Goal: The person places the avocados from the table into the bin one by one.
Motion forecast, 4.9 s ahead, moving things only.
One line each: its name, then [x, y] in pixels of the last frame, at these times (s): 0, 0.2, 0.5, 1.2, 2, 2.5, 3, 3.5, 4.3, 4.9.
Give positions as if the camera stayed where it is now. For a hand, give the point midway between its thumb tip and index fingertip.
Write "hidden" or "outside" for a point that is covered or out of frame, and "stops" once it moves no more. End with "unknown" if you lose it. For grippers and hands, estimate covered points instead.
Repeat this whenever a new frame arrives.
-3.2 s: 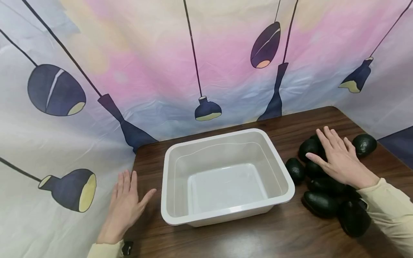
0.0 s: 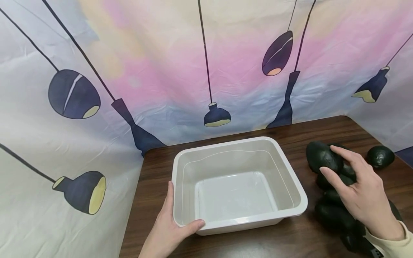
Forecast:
dark green avocado: [323, 158] [320, 162] [304, 175] [284, 188] [284, 195] [284, 195] [205, 215] stops
right hand: [322, 159] [318, 164] [304, 178] [281, 192] [277, 194] [277, 194] [286, 190] [313, 187] [319, 210] [318, 219]

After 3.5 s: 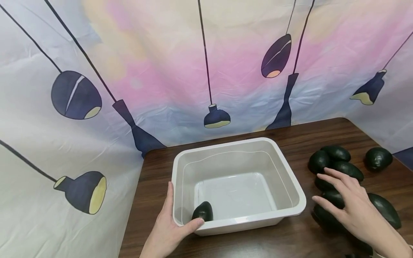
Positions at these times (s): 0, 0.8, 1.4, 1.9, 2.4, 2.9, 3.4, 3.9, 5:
dark green avocado: [329, 217] [329, 217] [330, 218] [329, 214] [330, 199] [322, 182] [312, 179] [304, 182] [276, 192]
right hand: [311, 187] [318, 210] [317, 219] [317, 216] [317, 196] [318, 182] [306, 177] [298, 180] [274, 190]

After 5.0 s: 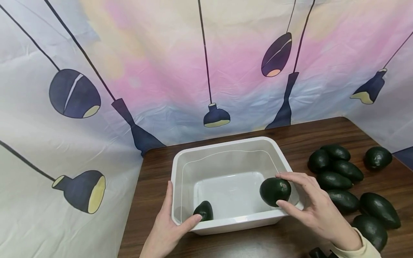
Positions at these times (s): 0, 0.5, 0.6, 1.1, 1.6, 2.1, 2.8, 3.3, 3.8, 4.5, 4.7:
dark green avocado: [276, 191] [273, 195] [272, 195] [203, 182] stops
right hand: [274, 190] [271, 195] [270, 196] [279, 196] [299, 190] [356, 176] [381, 189] [371, 192] [374, 195] [371, 194] [371, 192]

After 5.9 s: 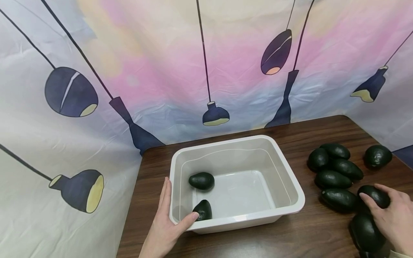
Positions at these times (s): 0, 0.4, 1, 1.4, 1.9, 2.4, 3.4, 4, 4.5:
dark green avocado: [375, 199] [375, 196] [372, 192] [370, 190] [360, 185] [342, 175] [297, 179] [269, 200] [269, 200]
right hand: [372, 189] [375, 186] [371, 183] [363, 180] [356, 173] [338, 172] [292, 182] [275, 184] [295, 178]

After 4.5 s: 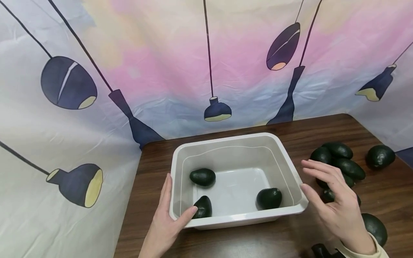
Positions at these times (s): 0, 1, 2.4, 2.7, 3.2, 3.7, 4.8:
dark green avocado: [370, 231] [370, 231] [368, 225] [368, 224] [374, 221] [377, 207] [334, 174]
left hand: [177, 190] [180, 181] [184, 185] [185, 188] [184, 190] unknown
right hand: [300, 178] [357, 201] [360, 214] [360, 213] [367, 212] [371, 196] [325, 175]

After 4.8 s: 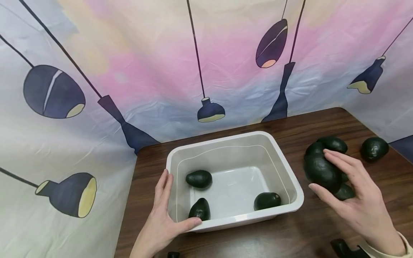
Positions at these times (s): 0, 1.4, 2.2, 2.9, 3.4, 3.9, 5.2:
dark green avocado: [323, 172] [216, 190] stops
dark green avocado: [338, 192] [338, 192] [338, 192] [335, 192] [336, 192] [334, 194] [334, 164]
right hand: [317, 173] [276, 176] [351, 168] [330, 177] [329, 186] [326, 188] [323, 161]

